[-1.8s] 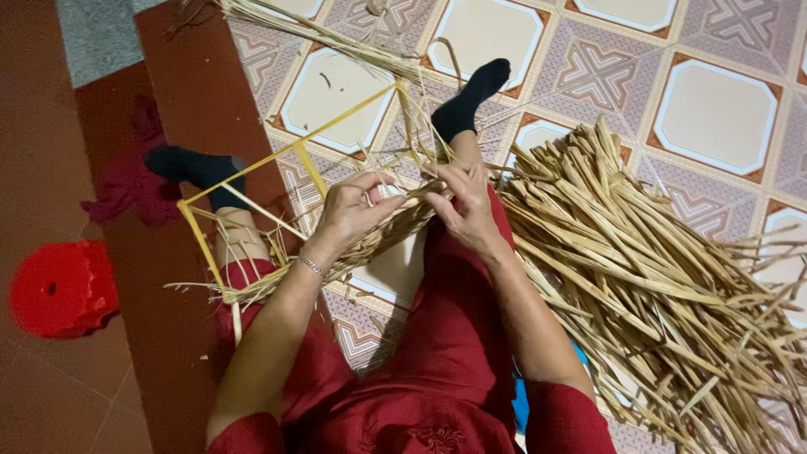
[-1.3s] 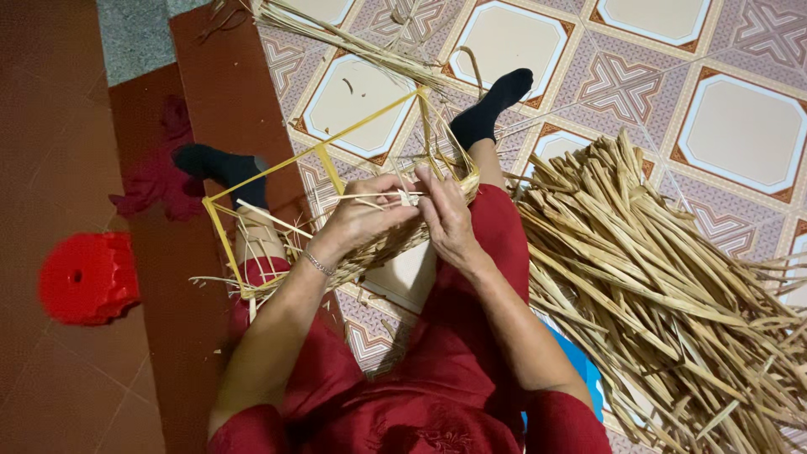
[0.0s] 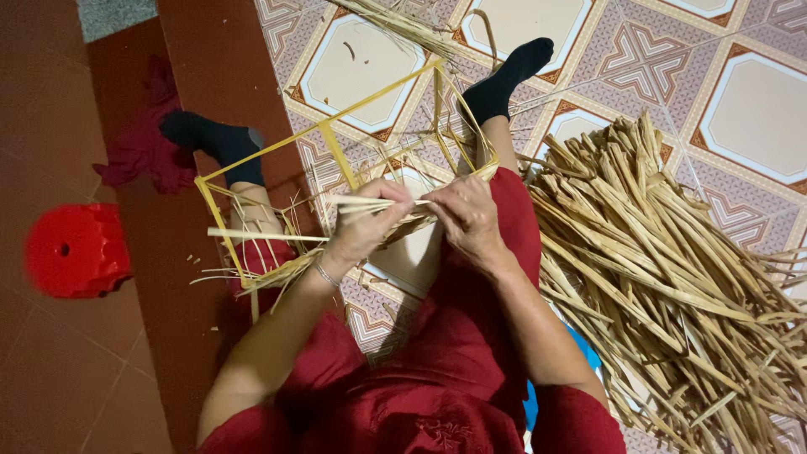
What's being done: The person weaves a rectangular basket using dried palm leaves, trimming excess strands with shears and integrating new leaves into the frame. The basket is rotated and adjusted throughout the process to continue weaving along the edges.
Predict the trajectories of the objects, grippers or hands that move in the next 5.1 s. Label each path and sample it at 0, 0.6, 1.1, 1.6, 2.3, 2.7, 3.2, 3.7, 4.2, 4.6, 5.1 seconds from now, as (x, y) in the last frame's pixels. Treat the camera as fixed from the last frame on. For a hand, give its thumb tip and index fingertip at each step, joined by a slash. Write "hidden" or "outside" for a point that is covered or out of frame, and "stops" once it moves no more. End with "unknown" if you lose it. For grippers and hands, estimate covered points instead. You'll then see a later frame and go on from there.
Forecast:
partly woven basket with yellow rectangular frame: (347, 187) (346, 184) (345, 181) (347, 182) (353, 178) (350, 180) (353, 178) (350, 175) (345, 174) (344, 172) (361, 170)
left hand: (407, 206)/(403, 207) (406, 236)/(413, 214) (427, 186)/(433, 184) (426, 182)/(425, 182) (385, 159)/(389, 152) (401, 144)/(397, 134) (414, 223)/(404, 192) (395, 185)/(390, 169) (409, 197)/(408, 199) (410, 212)/(396, 169) (324, 303)/(317, 288)
right hand: (427, 204)/(430, 198) (436, 202)/(441, 197) (437, 189)/(444, 193) (447, 197)/(465, 184) (467, 178)/(492, 152) (462, 177)/(490, 154) (459, 170)/(469, 142) (486, 155)/(498, 133) (439, 188)/(431, 176) (436, 192)/(435, 174) (394, 235)/(391, 201)

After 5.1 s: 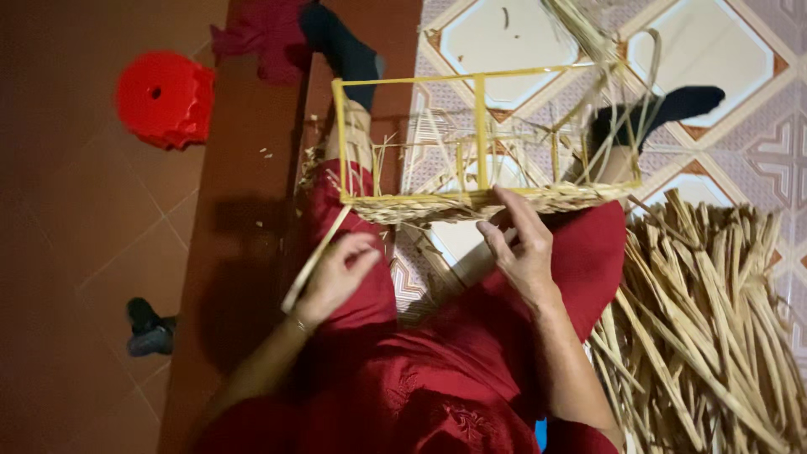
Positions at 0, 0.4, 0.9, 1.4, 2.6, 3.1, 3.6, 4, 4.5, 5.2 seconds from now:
partly woven basket with yellow rectangular frame: (482, 149) (471, 158) (466, 156) (454, 163) (475, 158) (463, 162) (458, 162) (459, 163) (466, 159) (481, 178)
left hand: (375, 258)/(372, 241) (333, 206)/(336, 199) (307, 200)/(325, 207) (390, 232)/(383, 187) (397, 139)/(400, 139) (388, 197)/(388, 208) (373, 208)/(378, 202) (382, 250)/(383, 231) (381, 236)/(370, 228) (385, 258)/(396, 238)
right hand: (483, 224)/(499, 191) (442, 220)/(459, 176) (450, 209)/(449, 201) (419, 226)/(420, 191) (426, 156)/(422, 152) (418, 216)/(414, 223) (411, 211)/(415, 215) (404, 233)/(407, 218) (400, 283)/(398, 257) (391, 277)/(395, 284)

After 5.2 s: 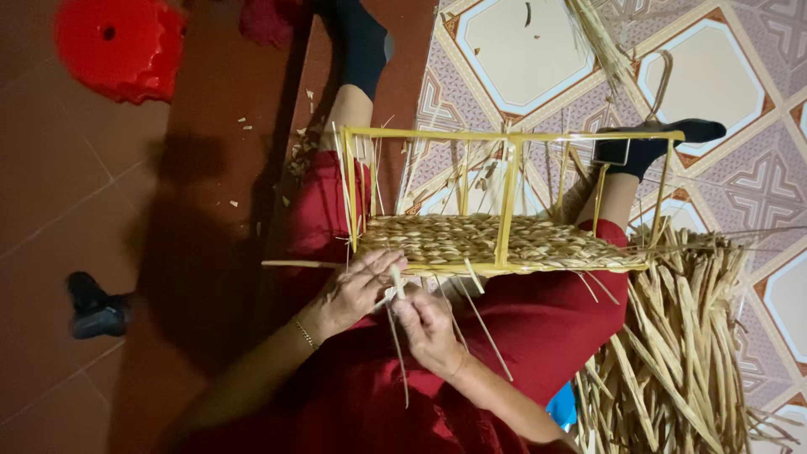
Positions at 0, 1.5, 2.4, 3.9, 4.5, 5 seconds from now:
partly woven basket with yellow rectangular frame: (502, 208) (498, 175) (496, 209) (489, 190) (491, 196) (492, 200)
left hand: (389, 276)/(404, 258) (394, 233)/(395, 225) (400, 284)/(412, 270) (414, 258)/(413, 251) (421, 272)/(420, 266) (420, 271)/(426, 260)
right hand: (397, 302)/(399, 308) (428, 278)/(431, 259) (410, 309)/(411, 312) (438, 230)/(443, 225) (440, 274)/(438, 270) (428, 281)/(432, 280)

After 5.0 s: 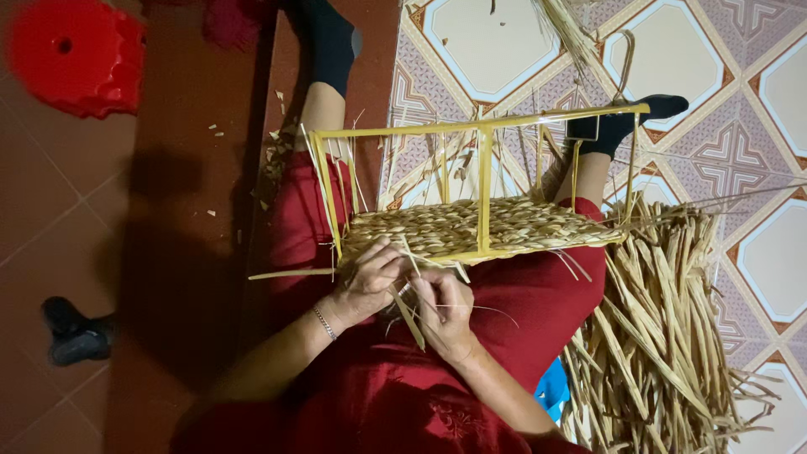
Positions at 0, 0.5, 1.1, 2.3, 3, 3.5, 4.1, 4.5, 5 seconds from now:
left hand: (411, 271)/(416, 260) (410, 261)/(412, 252) (420, 257)/(413, 257) (413, 276)/(420, 260) (421, 267)/(413, 264) (415, 258)/(413, 247) (422, 263)/(433, 262) (427, 267)/(433, 262) (430, 244)/(420, 244)
right hand: (419, 279)/(422, 278) (420, 254)/(432, 224) (439, 246)/(444, 238) (438, 292)/(439, 293) (430, 211)/(432, 212) (491, 280)/(486, 264) (454, 266)/(449, 265) (453, 275)/(450, 271) (452, 212)/(451, 200)

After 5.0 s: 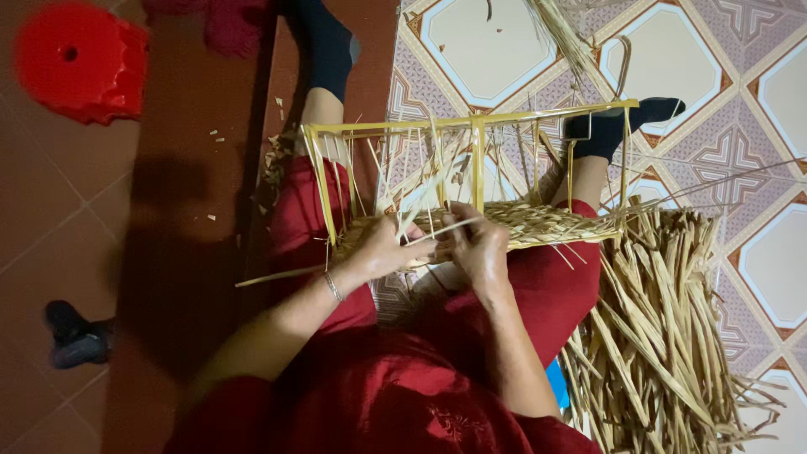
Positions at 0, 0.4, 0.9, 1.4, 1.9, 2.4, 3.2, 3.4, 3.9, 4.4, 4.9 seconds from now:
partly woven basket with yellow rectangular frame: (469, 187) (478, 174) (490, 160) (487, 170) (478, 161) (478, 159) (483, 160) (484, 160) (485, 161) (480, 160) (474, 158)
left hand: (428, 248)/(418, 248) (435, 244)/(423, 232) (383, 221)/(380, 220) (386, 224)/(378, 216) (415, 265)/(417, 189) (473, 235)/(451, 224) (429, 223)/(428, 220) (416, 224)/(420, 219) (399, 241)/(399, 236) (388, 251)/(402, 233) (420, 216)/(431, 208)
right hand: (450, 216)/(449, 204) (453, 202)/(458, 189) (492, 223)/(515, 200) (395, 270)/(399, 257) (445, 258)/(497, 192) (412, 243)/(429, 221) (431, 239)/(443, 229) (433, 239)/(436, 233) (427, 244)/(428, 239) (431, 237)/(433, 232) (429, 226)/(433, 226)

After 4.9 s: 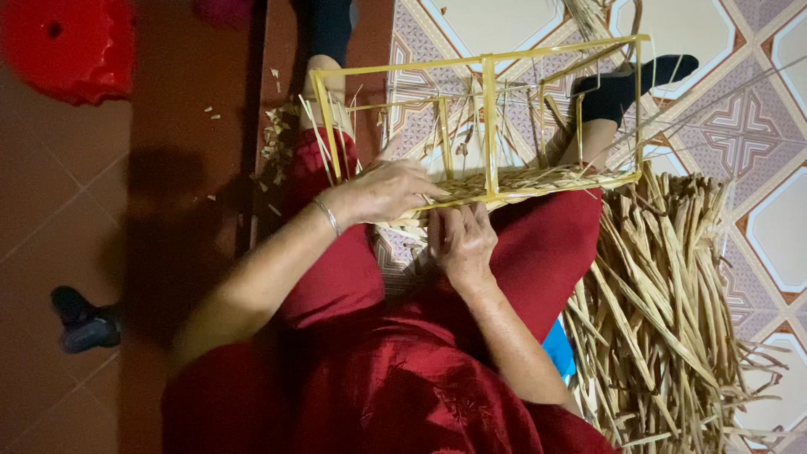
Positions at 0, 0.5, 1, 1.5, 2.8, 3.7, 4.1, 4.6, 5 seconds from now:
partly woven basket with yellow rectangular frame: (482, 136) (481, 126) (478, 124) (483, 121) (471, 109) (522, 105) (516, 101) (516, 89) (517, 96)
left hand: (426, 197)/(437, 189) (416, 171)/(408, 184) (384, 105)/(388, 106) (377, 163)/(370, 130) (385, 204)/(385, 190) (379, 261)/(382, 245) (293, 200)/(310, 192) (360, 244)/(365, 238) (357, 185)/(356, 153)
right hand: (435, 208)/(439, 208) (492, 195)/(506, 171) (479, 198)/(503, 177) (487, 187)/(513, 164) (425, 192)/(430, 182) (467, 233)/(464, 224) (436, 237)/(432, 227) (386, 235)/(379, 215) (394, 221)/(389, 211)

